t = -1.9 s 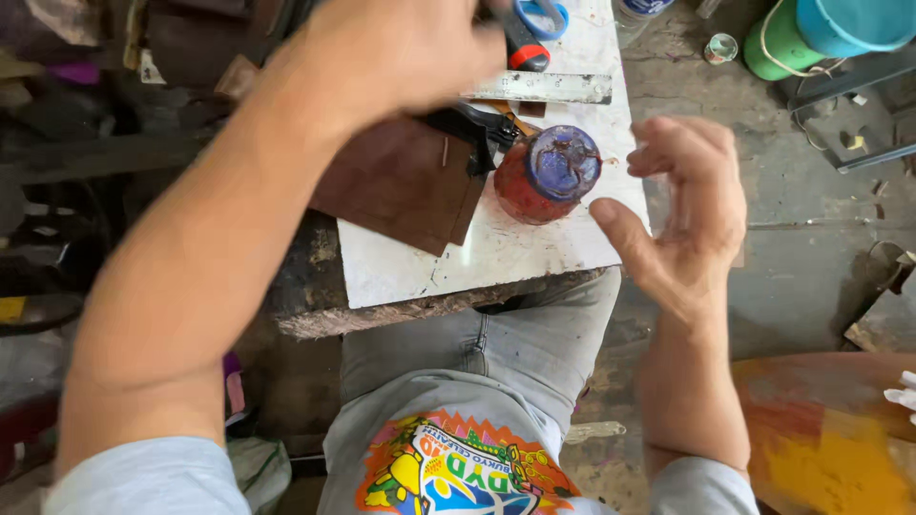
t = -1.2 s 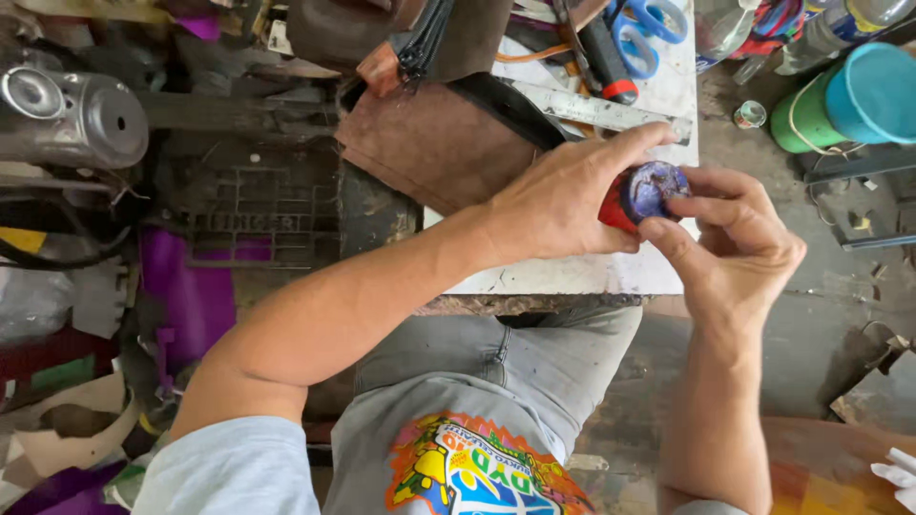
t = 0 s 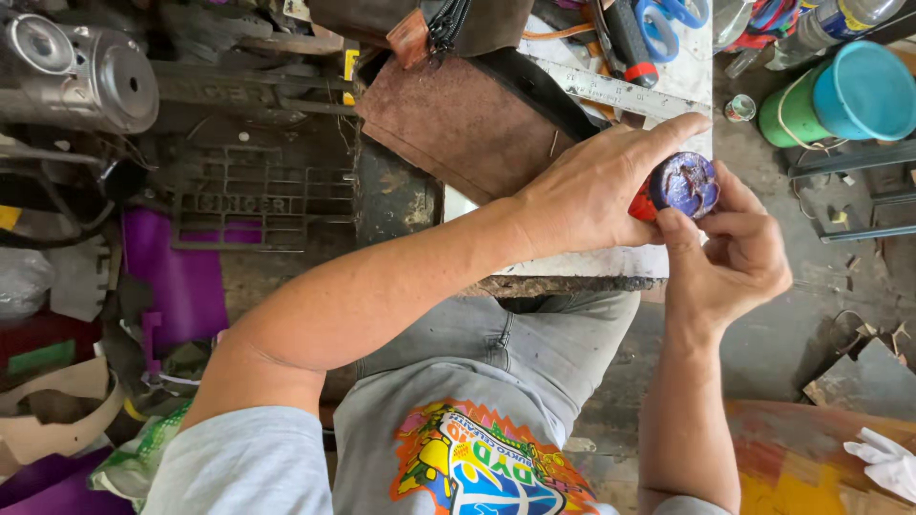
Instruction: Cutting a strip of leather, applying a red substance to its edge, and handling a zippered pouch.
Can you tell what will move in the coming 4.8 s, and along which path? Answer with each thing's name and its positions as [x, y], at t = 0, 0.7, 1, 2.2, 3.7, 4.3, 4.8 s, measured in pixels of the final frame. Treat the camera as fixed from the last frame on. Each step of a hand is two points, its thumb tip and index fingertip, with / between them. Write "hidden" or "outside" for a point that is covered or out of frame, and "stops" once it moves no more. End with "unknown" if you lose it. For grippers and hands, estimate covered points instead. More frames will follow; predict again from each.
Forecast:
red jar with blue lid: [673, 189] [678, 202] [688, 171] [709, 171] stops
brown leather pouch piece with black zipper: [465, 126] [465, 126] [465, 126] [455, 196] [491, 189] [440, 122] [454, 116]
left hand: [675, 235]/[707, 122] [627, 205]/[643, 130] [383, 102]/[367, 71] [376, 125]/[356, 66] [486, 186]/[468, 141] [406, 118]/[403, 61] [415, 85]/[428, 21]
right hand: [666, 212]/[698, 223] [671, 227]/[745, 165] [689, 200]/[752, 136] [513, 166]/[514, 121] [601, 214]/[624, 200] [573, 232]/[588, 146] [521, 203]/[579, 116]

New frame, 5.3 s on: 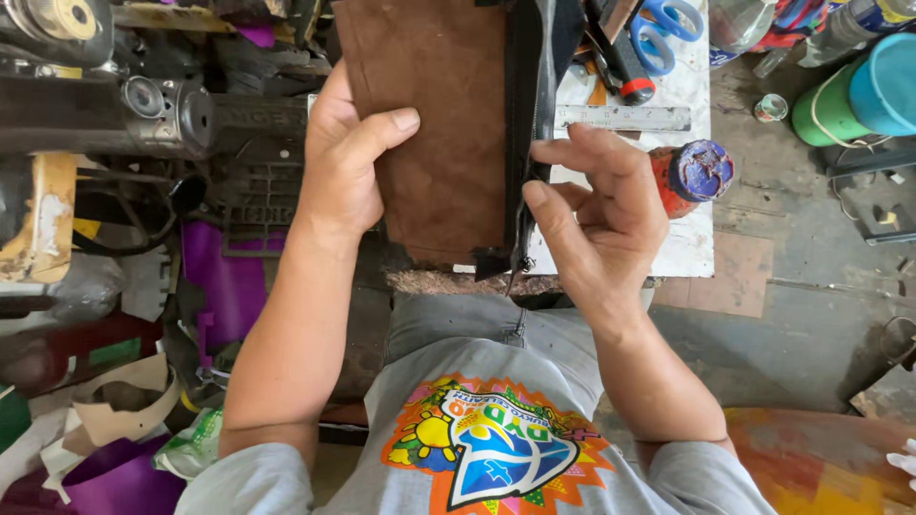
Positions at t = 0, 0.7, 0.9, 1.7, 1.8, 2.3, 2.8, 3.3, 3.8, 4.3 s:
brown leather pouch piece with black zipper: [451, 129] [453, 129] [449, 126] [431, 129] [431, 129] [395, 129] [417, 142] [468, 141] [459, 144] [471, 139]
left hand: [409, 117]/[403, 62] [413, 122]/[397, 69] [408, 122]/[392, 75] [392, 123]/[379, 72] [394, 123]/[380, 68] [341, 114]/[338, 50] [371, 122]/[387, 66] [426, 127]/[442, 71] [417, 135]/[428, 76] [426, 133]/[438, 74]
right hand: [535, 186]/[579, 136] [559, 165]/[602, 127] [561, 160]/[603, 131] [536, 171]/[576, 117] [538, 168]/[575, 120] [587, 265]/[619, 235] [605, 300]/[604, 295] [659, 283]/[670, 301] [572, 246]/[586, 258] [594, 218]/[574, 198]

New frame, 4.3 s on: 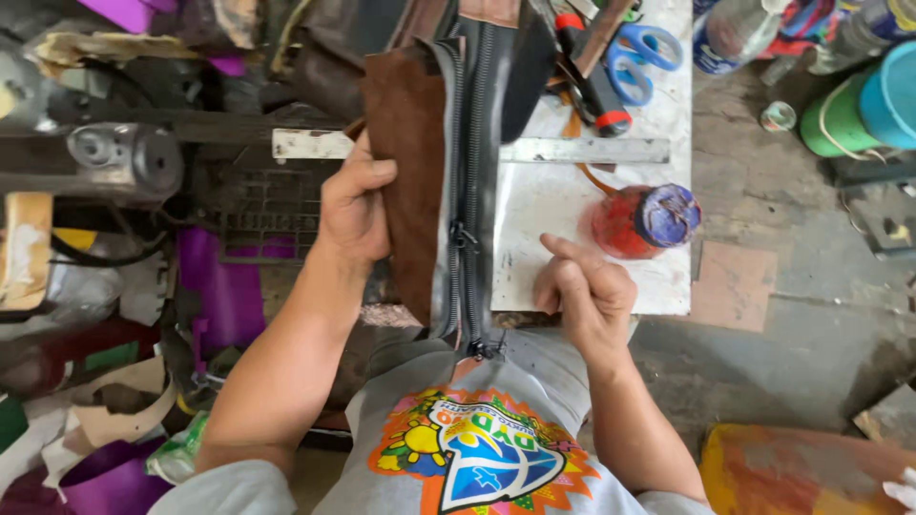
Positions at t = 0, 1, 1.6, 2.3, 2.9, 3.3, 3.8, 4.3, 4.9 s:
brown leather pouch piece with black zipper: [437, 179] [516, 174] [497, 171] [485, 171] [485, 170] [479, 173] [470, 188] [457, 196] [456, 205]
left hand: [390, 175]/[403, 114] [496, 262]/[478, 252] [465, 232]/[465, 231] [458, 214]/[470, 216] [455, 197]/[462, 214] [452, 199]/[446, 224] [453, 174]/[445, 202] [437, 165]/[432, 192] [454, 181]/[443, 209]
right hand: [556, 267]/[537, 245] [514, 242]/[519, 204] [483, 228]/[496, 181] [489, 236]/[520, 188] [487, 240]/[504, 204] [490, 244]/[510, 199] [493, 246]/[531, 165] [487, 235]/[523, 159] [471, 223]/[477, 200]

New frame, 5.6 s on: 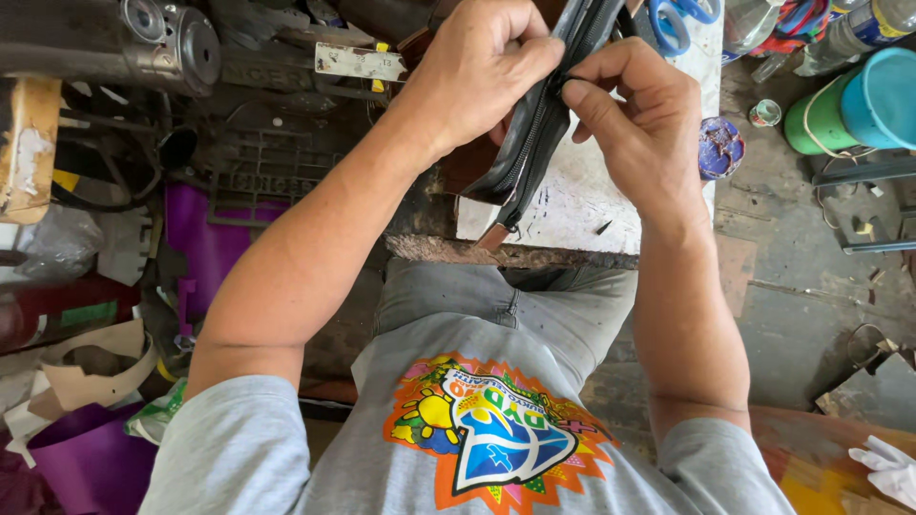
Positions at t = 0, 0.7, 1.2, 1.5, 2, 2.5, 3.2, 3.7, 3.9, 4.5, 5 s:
brown leather pouch piece with black zipper: [537, 100] [557, 77] [563, 78] [560, 75] [556, 102] [554, 98] [569, 103] [564, 98] [565, 96] [590, 73] [600, 69]
left hand: [564, 41]/[542, 73] [535, 180]/[536, 172] [521, 183]/[522, 180] [550, 150]/[541, 152] [587, 58]/[529, 87] [579, 47]/[525, 85] [591, 56]/[527, 85] [581, 21]/[519, 43] [579, 16]/[524, 32] [600, 107]/[529, 114] [602, 102]/[545, 104]
right hand: [568, 85]/[577, 81] [616, 38]/[621, 51] [616, 52]/[623, 58] [606, 65]/[613, 69] [594, 91]/[600, 89] [573, 109]/[585, 96] [586, 106]/[594, 99] [586, 113]/[586, 113] [582, 138]/[581, 133] [589, 136]/[595, 131] [597, 164]/[593, 165]

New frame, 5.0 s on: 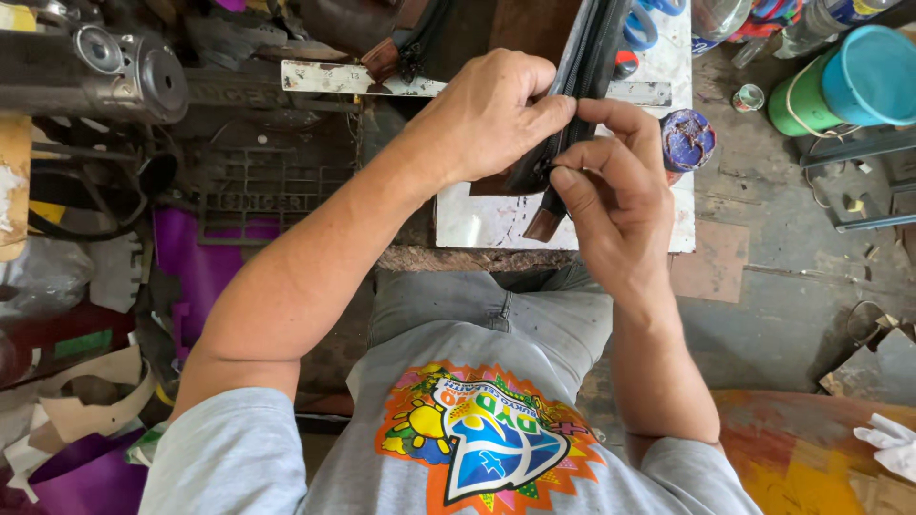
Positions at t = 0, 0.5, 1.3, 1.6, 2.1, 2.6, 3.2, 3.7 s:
brown leather pouch piece with black zipper: [558, 72] [560, 76] [579, 63] [574, 80] [566, 102] [513, 108] [465, 118] [435, 133]
left hand: [566, 103]/[509, 109] [569, 108]/[517, 116] [568, 150]/[520, 157] [527, 201]/[525, 188] [542, 224]/[546, 224] [556, 273]/[574, 263] [409, 165]/[332, 70] [374, 164]/[318, 77]
right hand: [562, 167]/[559, 168] [559, 184]/[558, 184] [544, 195]/[552, 191] [532, 214]/[537, 204] [579, 197]/[608, 169] [590, 180]/[594, 141] [560, 150]/[557, 104] [548, 146]/[548, 99]

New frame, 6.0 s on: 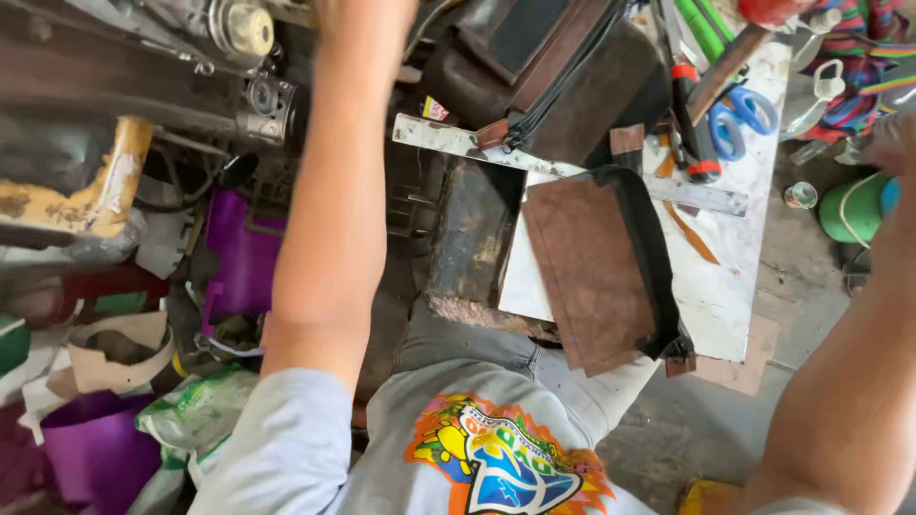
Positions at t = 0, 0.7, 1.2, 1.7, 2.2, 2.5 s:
brown leather pouch piece with black zipper: [604, 269] [604, 269] [604, 269] [604, 269] [604, 269] [719, 277]
folded purple plastic sheet: hidden [684, 276] [651, 345] [582, 282] [587, 278] [596, 288]
left hand: [475, 0]/[471, 25] [648, 349]/[659, 323] [619, 380]/[638, 346] [557, 188]/[567, 177] [559, 190]/[564, 187] [580, 197]/[576, 199]

